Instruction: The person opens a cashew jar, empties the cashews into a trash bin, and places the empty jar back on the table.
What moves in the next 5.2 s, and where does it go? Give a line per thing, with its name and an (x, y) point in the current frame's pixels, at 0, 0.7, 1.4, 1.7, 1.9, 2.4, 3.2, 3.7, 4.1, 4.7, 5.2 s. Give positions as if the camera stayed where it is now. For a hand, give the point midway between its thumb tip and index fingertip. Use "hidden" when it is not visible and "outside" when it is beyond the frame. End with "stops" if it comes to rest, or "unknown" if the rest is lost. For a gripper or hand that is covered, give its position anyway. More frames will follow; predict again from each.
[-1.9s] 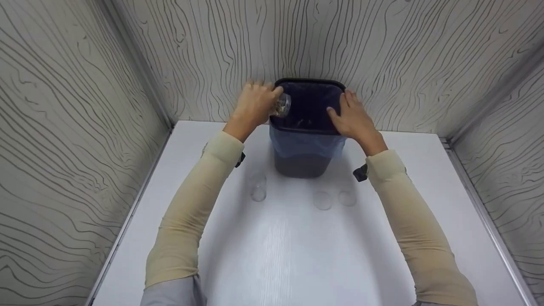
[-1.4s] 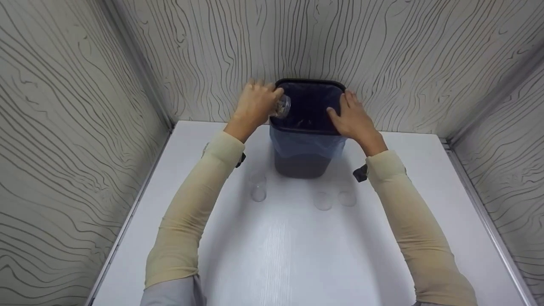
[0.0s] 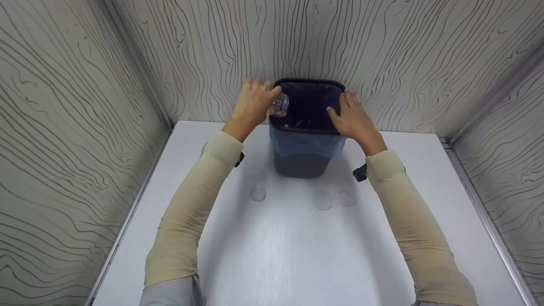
left hand: (275, 105) (273, 104) (278, 106) (281, 108) (280, 106) (279, 101) (290, 103) (289, 101) (286, 100) (281, 101) (282, 104)

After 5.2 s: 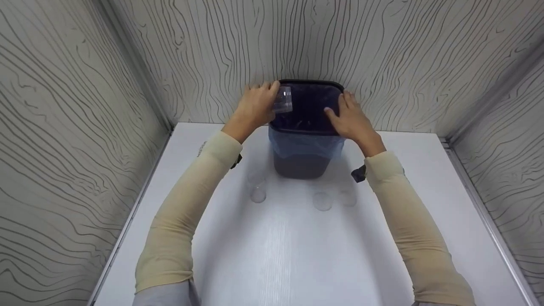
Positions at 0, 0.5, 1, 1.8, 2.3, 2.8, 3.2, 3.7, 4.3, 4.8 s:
clear plastic cashew jar: (278, 100) (276, 101) (274, 101) (267, 103) (265, 111) (265, 117) (262, 121) (256, 126) (249, 129) (243, 132)
left hand: (281, 106) (279, 109) (278, 108) (273, 114) (272, 122) (273, 129) (269, 132) (266, 138) (260, 139) (253, 139)

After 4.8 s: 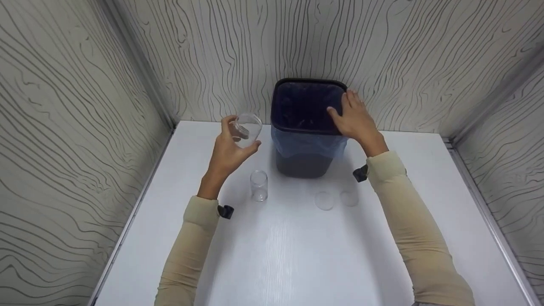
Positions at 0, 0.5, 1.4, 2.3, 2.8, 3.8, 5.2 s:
clear plastic cashew jar: (246, 131) (242, 136) (234, 146) (230, 157) (229, 163) (227, 172) (227, 179)
left hand: (255, 138) (254, 143) (246, 151) (242, 161) (241, 168) (240, 176) (238, 183)

